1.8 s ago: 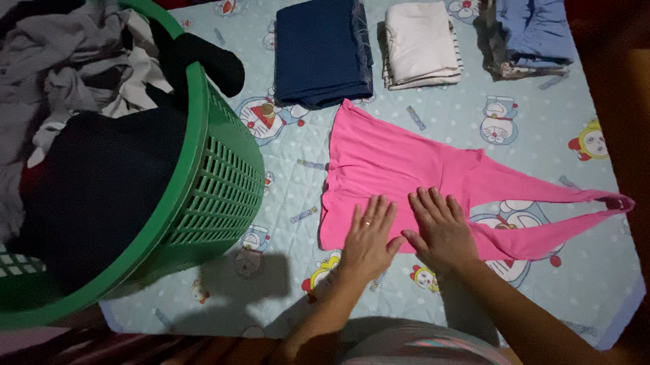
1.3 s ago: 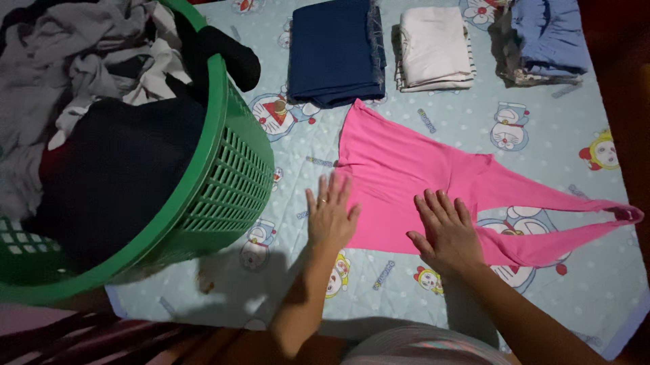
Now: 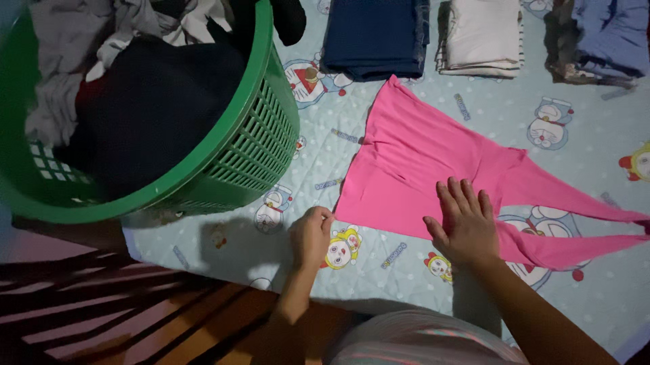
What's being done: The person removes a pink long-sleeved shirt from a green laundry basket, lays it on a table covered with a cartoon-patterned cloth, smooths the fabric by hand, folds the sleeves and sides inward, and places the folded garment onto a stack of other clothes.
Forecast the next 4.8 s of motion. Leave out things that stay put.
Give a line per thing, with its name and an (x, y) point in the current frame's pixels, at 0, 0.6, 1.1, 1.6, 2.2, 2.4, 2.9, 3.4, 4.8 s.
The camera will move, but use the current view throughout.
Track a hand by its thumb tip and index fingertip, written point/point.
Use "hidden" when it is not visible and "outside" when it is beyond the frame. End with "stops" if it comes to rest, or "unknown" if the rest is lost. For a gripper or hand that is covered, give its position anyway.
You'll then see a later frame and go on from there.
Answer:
pink halter top: (443, 170) (444, 166) (446, 157) (446, 157) (439, 156) (437, 156) (439, 150) (451, 170) (452, 180)
left hand: (334, 218)/(328, 216) (341, 203)/(338, 192) (431, 203)/(441, 174) (478, 175)/(496, 152) (488, 179)/(501, 149) (488, 177)/(499, 148) (486, 174)/(502, 146) (444, 147)/(436, 113) (395, 99)/(397, 94)
right hand: (426, 219)/(442, 182) (426, 217)/(443, 181) (431, 218)/(451, 178) (443, 216)/(447, 188) (487, 194)/(504, 205) (493, 199)/(503, 209) (495, 183)/(508, 175) (451, 169)/(489, 135) (510, 159)/(503, 131)

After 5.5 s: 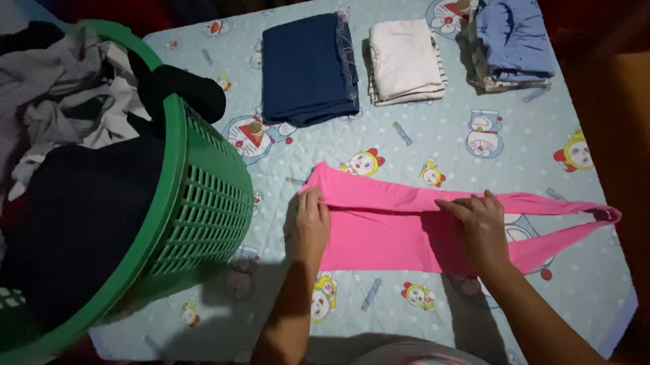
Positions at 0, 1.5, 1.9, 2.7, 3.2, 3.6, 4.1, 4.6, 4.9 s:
pink halter top: (408, 221) (390, 231) stops
left hand: (322, 201)/(320, 194) (335, 188)/(331, 186) (328, 182)/(323, 186) (334, 189)/(332, 181) (329, 184)/(320, 181) (306, 179)/(300, 180) (318, 206)/(306, 206) (314, 207)/(307, 208) (308, 208)/(302, 210)
right hand: (459, 218)/(440, 200) (388, 249)/(396, 204) stops

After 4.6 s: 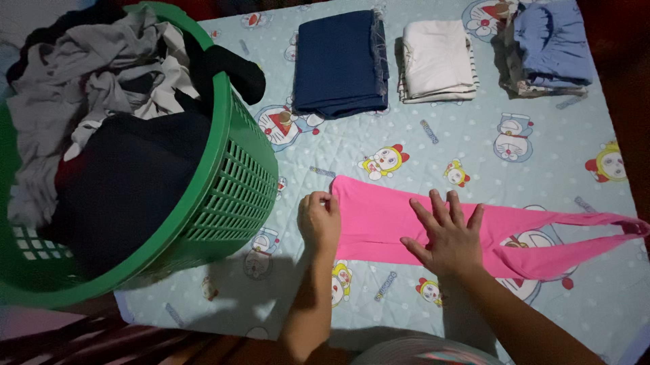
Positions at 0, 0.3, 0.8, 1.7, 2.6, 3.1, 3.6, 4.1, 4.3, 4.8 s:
left hand: (334, 197)/(328, 198) (328, 199)/(322, 201) (323, 222)/(314, 219) (321, 250)/(319, 246) (376, 212)/(364, 182) (401, 209)/(393, 181) (420, 228)/(411, 196) (422, 230)/(415, 197) (459, 242)/(455, 208) (519, 265)/(508, 222)
right hand: (402, 241)/(416, 201) (402, 241)/(415, 201) (402, 242)/(417, 200) (411, 249)/(410, 241) (399, 259)/(393, 218) (399, 256)/(403, 216) (407, 254)/(431, 205) (444, 259)/(460, 221) (471, 263)/(477, 232) (579, 251)/(590, 245)

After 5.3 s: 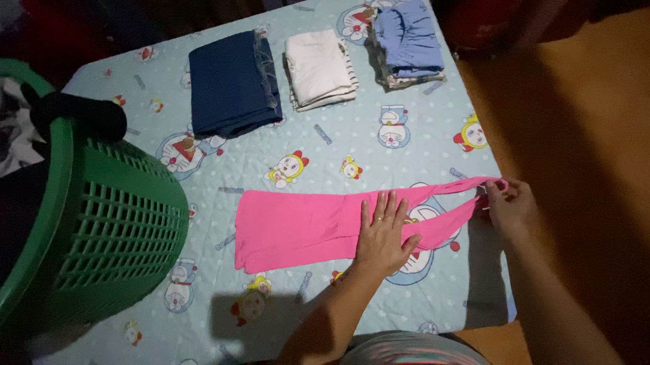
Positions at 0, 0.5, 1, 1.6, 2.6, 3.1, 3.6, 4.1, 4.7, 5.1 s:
pink halter top: (353, 224) (351, 224) (333, 229) (321, 235) (321, 232) (317, 233) (306, 232) (306, 232) (306, 230) (311, 229)
left hand: (418, 236)/(402, 199) (420, 236)/(406, 197) (377, 208)/(381, 197) (326, 226)/(318, 204) (317, 212)/(317, 214) (312, 223)/(306, 217) (334, 228)/(328, 201) (346, 244)/(327, 209) stops
right hand: (488, 180)/(504, 181) (473, 182)/(482, 187) (392, 209)/(402, 206) (382, 250)/(379, 239) (353, 226)/(369, 193) (351, 226)/(369, 192) (353, 224)/(371, 192) (407, 208)/(416, 211) (379, 198)/(397, 204) (393, 195)/(403, 200)

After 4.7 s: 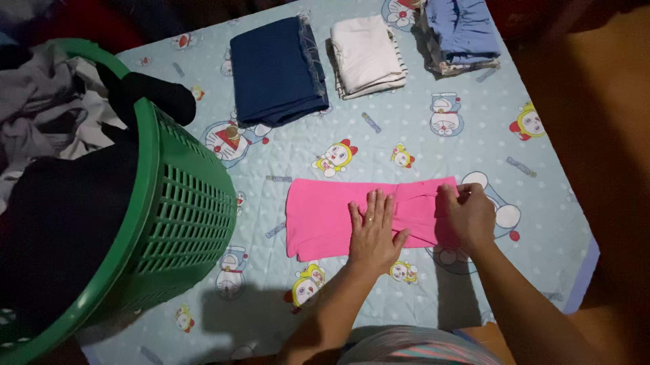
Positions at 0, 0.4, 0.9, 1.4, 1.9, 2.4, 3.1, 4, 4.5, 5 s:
pink halter top: (374, 216) (374, 216) (375, 216) (373, 215) (372, 216) (361, 216) (335, 218) (332, 219) (325, 220) (322, 219)
left hand: (408, 230)/(389, 195) (409, 231)/(390, 194) (408, 231)/(389, 194) (407, 231)/(388, 195) (406, 232)/(387, 195) (399, 233)/(383, 196) (319, 193)/(336, 189) (322, 195)/(319, 207) (299, 198)/(296, 202) (300, 204)/(285, 198)
right hand: (444, 186)/(459, 193) (454, 184)/(462, 190) (453, 182)/(456, 192) (451, 180)/(456, 192) (450, 181)/(452, 193) (419, 170)/(417, 178) (329, 188)/(335, 190) (345, 212)/(351, 183) (325, 223)/(337, 189) (325, 225)/(339, 188)

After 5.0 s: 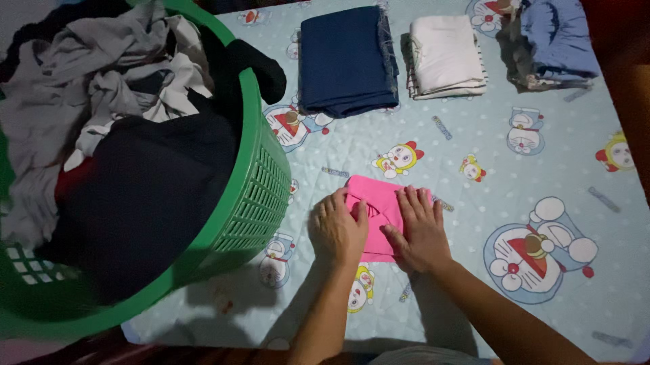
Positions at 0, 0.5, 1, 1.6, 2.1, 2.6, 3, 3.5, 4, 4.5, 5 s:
pink halter top: (384, 220) (388, 219) (388, 219) (388, 219) (386, 222) (384, 226) (389, 214) (425, 196) (471, 148) (520, 82) (563, 30)
left hand: (362, 201)/(345, 193) (389, 214)/(370, 184) (382, 207)/(370, 181) (354, 218)/(344, 218) (362, 220)/(349, 221) (361, 222)/(350, 222) (358, 213)/(361, 208) (390, 208)/(392, 193) (445, 165)/(441, 142) (501, 94)/(494, 72) (540, 36)/(537, 26)
right hand: (384, 227)/(402, 191) (391, 223)/(402, 190) (393, 225)/(402, 192) (420, 221)/(427, 216) (407, 214)/(403, 213) (402, 222)/(393, 217) (418, 207)/(399, 206) (462, 186)/(437, 186) (511, 145)/(490, 135) (553, 80)/(545, 71) (599, 27)/(590, 24)

